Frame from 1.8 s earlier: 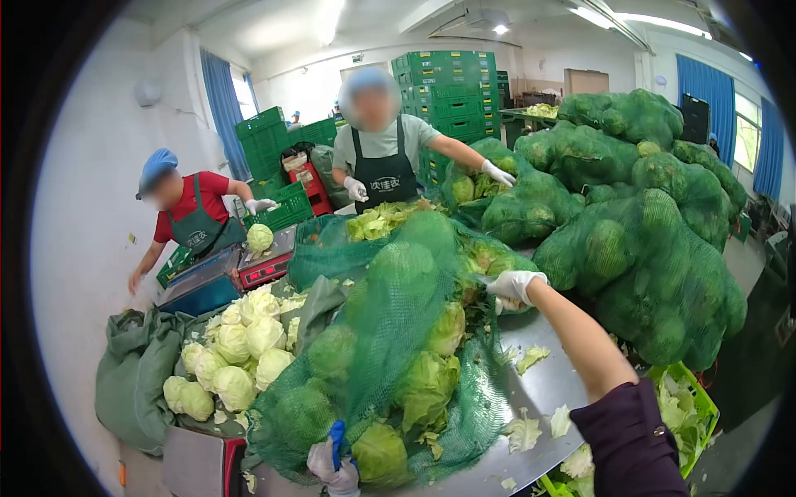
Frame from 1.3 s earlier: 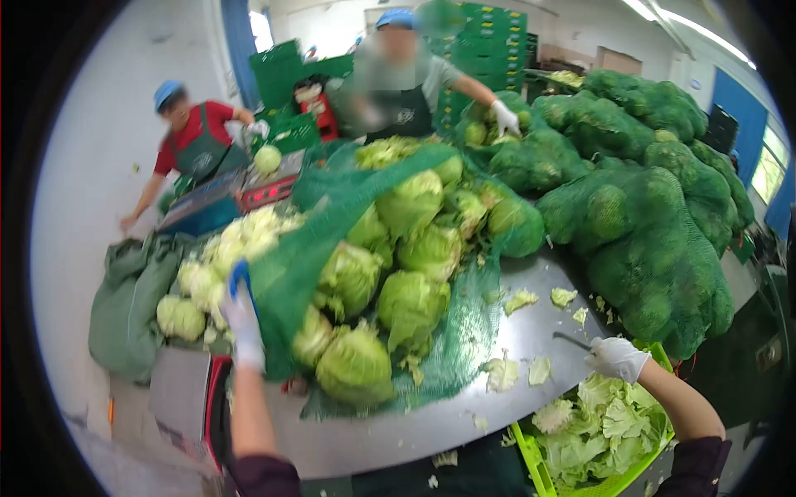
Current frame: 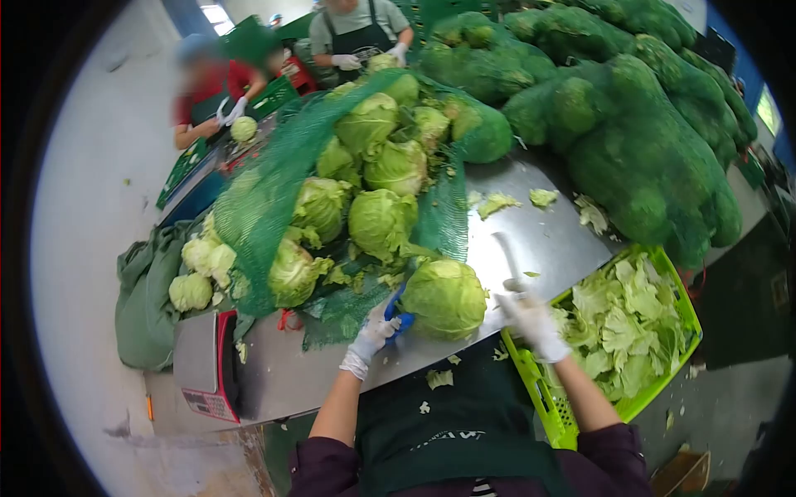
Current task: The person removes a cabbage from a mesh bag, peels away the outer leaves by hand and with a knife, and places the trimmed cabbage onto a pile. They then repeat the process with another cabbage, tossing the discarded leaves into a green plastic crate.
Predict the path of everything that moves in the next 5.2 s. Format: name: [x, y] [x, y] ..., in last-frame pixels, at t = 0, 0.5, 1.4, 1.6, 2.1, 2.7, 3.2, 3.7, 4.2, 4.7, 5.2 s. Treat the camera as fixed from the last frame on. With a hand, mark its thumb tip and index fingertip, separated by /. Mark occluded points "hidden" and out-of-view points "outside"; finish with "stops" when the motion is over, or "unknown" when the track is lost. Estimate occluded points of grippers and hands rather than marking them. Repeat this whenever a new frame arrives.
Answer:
curved knife: [510, 267] [543, 256] hidden hidden hidden hidden hidden hidden [577, 238] [558, 238] [540, 249]
cabbage head: [444, 298] [502, 273] [515, 249] [525, 259] [517, 263] [526, 279] [515, 259] [513, 253] [509, 255] [512, 262] [509, 267]
left hand: [413, 319]/[395, 280] [482, 289]/[476, 237] [534, 228]/[524, 208] [543, 257]/[527, 214] [539, 252]/[518, 217] [539, 282]/[526, 240] [513, 250]/[502, 208] [512, 251]/[496, 219] [505, 250]/[493, 225] [507, 257]/[494, 230] [516, 273]/[510, 228]
right hand: [513, 293]/[510, 290] [527, 290]/[538, 262] [540, 278]/[541, 277] [549, 285]/[552, 283] [548, 284]/[550, 278] [538, 301]/[539, 302] [558, 269]/[559, 242] [561, 270]/[561, 272] [567, 256]/[576, 250] [557, 241]/[559, 246] [527, 272]/[545, 251]

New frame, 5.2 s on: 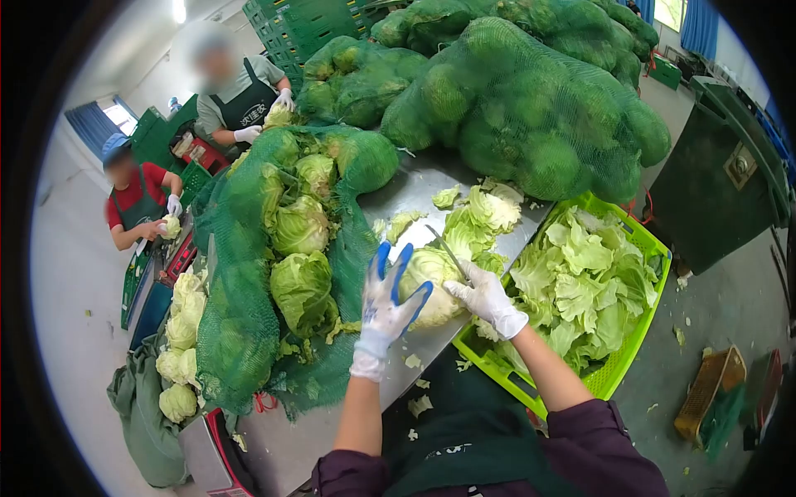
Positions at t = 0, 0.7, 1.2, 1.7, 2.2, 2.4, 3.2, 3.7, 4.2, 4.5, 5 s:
curved knife: [450, 256] hidden hidden [444, 267] [449, 261] [450, 259] [457, 251] [468, 252] [480, 253] [487, 254] [466, 252]
cabbage head: [427, 286] [421, 284] [403, 298] [392, 290] [435, 288] [440, 287] [440, 282] [446, 295] [443, 292] [443, 283] [462, 262]
left hand: [429, 293]/[406, 251] [417, 280]/[386, 255] [392, 309]/[365, 275] [381, 301]/[365, 283] [429, 270]/[418, 248] [434, 268]/[426, 252] [441, 272]/[417, 250] [453, 303]/[423, 258] [446, 319]/[415, 265] [438, 317]/[411, 260] [463, 261]/[437, 223]
right hand: [444, 285]/[458, 255] [443, 284]/[458, 264] [448, 236]/[467, 226] [428, 273]/[450, 254] [463, 277]/[481, 253] [467, 268]/[480, 261] [463, 259]/[472, 261] [479, 252]/[498, 239] [471, 239]/[483, 233] [469, 275]/[476, 253] [481, 264]/[490, 230]

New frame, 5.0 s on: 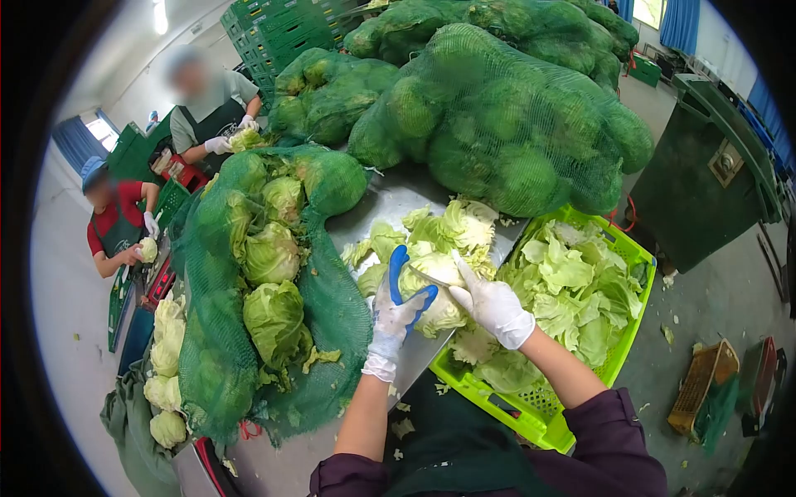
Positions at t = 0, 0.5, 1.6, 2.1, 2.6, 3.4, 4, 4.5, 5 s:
curved knife: [435, 281] [422, 253] hidden [457, 240] [489, 271] [422, 297] [438, 287] [451, 278] [461, 269]
cabbage head: [430, 292] [431, 290] [424, 309] [404, 324] [396, 315] [409, 302] [417, 308] [421, 299] [418, 309]
left hand: [430, 293]/[403, 252] [423, 276]/[406, 251] [435, 313]/[399, 279] [396, 347]/[368, 311] [405, 336]/[380, 290] [424, 312]/[384, 272] [432, 325]/[396, 282] [434, 323]/[410, 273] [422, 328]/[394, 283]
right hand: [451, 294]/[460, 256] [436, 259]/[456, 268] [451, 275]/[462, 276] [437, 254]/[464, 241] [470, 292]/[475, 277] [435, 308]/[455, 281] [448, 238]/[457, 256] [456, 290]/[470, 276] [449, 285]/[456, 293]

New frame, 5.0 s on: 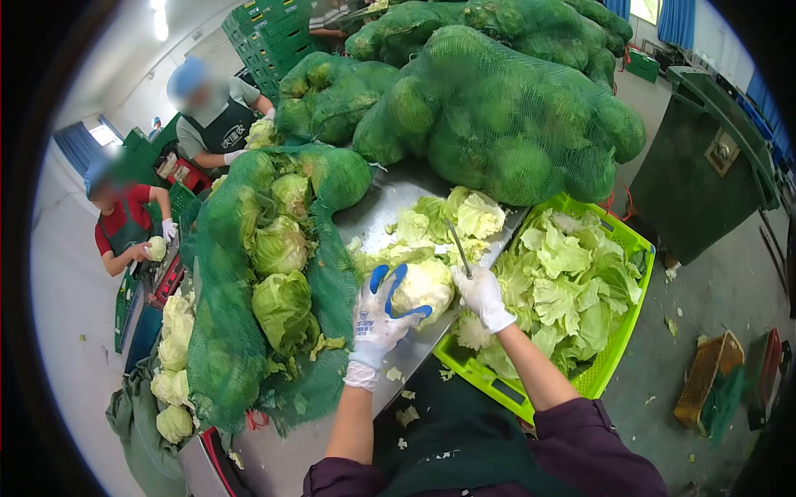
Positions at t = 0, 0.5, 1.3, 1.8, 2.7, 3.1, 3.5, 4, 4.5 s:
curved knife: [461, 253] hidden hidden [372, 271] [484, 288] [422, 287] [418, 295] [413, 303] [431, 275]
cabbage head: [420, 290] [402, 298] [396, 314] [353, 348] [367, 329] [377, 329] [389, 319] [402, 311] [404, 323]
left hand: [424, 308]/[397, 266] [409, 318]/[395, 255] [400, 339]/[378, 304] [352, 354]/[321, 314] [351, 340]/[368, 316] [384, 358]/[347, 315] [372, 322]/[354, 300] [413, 329]/[383, 292] [420, 346]/[384, 307]
right hand: [450, 268]/[458, 277] [431, 287]/[458, 256] [439, 277]/[446, 274] [377, 298]/[398, 277] [465, 334]/[482, 277] [406, 294]/[416, 315] [427, 296]/[430, 284] [442, 317]/[441, 297] [422, 290]/[431, 300]

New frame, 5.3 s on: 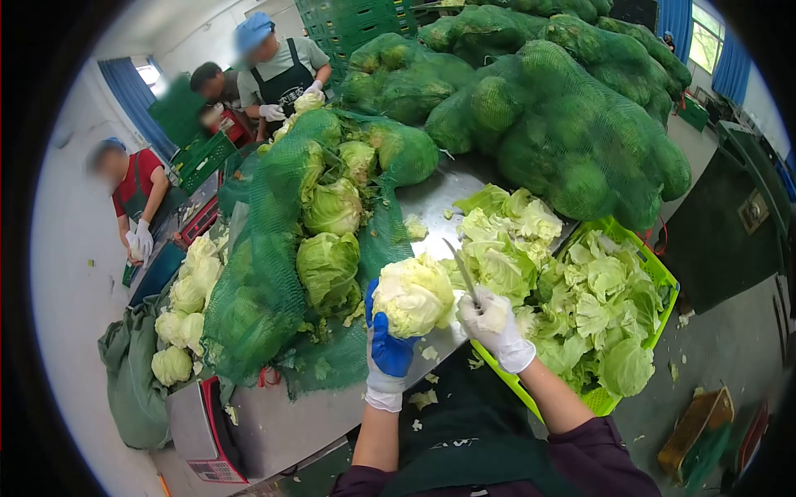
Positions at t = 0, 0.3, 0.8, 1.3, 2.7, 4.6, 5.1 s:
curved knife: [465, 276] [505, 268] [553, 259] hidden [602, 309] hidden hidden
cabbage head: [413, 297] [402, 298] [332, 314] [267, 327] [484, 325] [186, 324] [174, 304]
left hand: [383, 317]/[378, 284] [358, 324]/[383, 290] unknown
right hand: [462, 296]/[466, 304] [481, 286]/[491, 285] [531, 289]/[528, 286] [506, 388]/[523, 367] [566, 333]/[567, 325] [621, 277]/[632, 268] [657, 306]/[664, 300]

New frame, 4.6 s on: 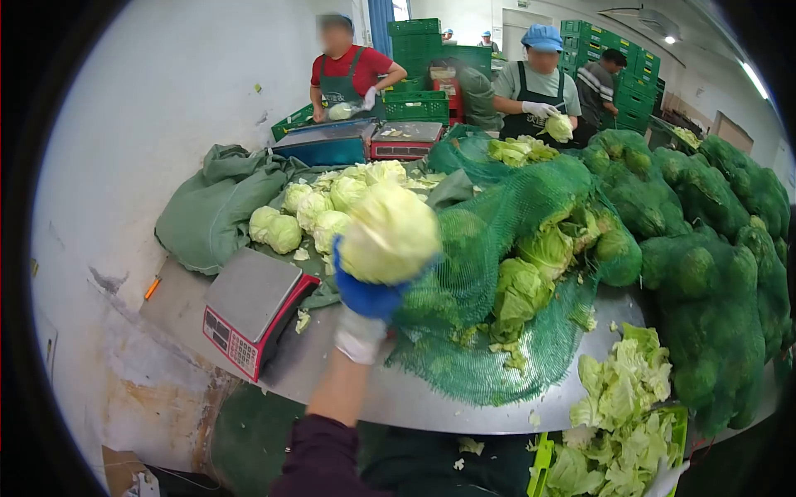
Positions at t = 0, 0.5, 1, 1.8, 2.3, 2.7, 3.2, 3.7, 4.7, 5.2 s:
curved knife: hidden hidden hidden hidden hidden [681, 459] [637, 397] [602, 368] [605, 393] hidden
cabbage head: [387, 234] [335, 191] [354, 193] stops
cabbage head: [524, 291] [524, 291] [524, 291] [524, 291] [524, 291] [524, 291] [538, 326] [563, 365] [604, 375] [612, 388]
bunch of loose cabbage leaves: [624, 379] [624, 379] [624, 382] [636, 460] [612, 444] [613, 457] stops
left hand: [342, 254]/[378, 223] [307, 187]/[321, 182] [562, 313]/[575, 284] [646, 473]/[669, 449] [616, 473]/[639, 453] [603, 413]/[624, 398] [547, 338]/[558, 318] [563, 385]/[564, 335] [628, 358]/[622, 344] [631, 392]/[634, 357]
right hand: [670, 458]/[680, 457] outside [660, 397]/[664, 401] [665, 472]/[666, 483] [646, 454]/[645, 457] [670, 468]/[670, 473] [628, 420]/[628, 412] [584, 383]/[580, 380] [600, 403]/[604, 404] [612, 416]/[611, 415]

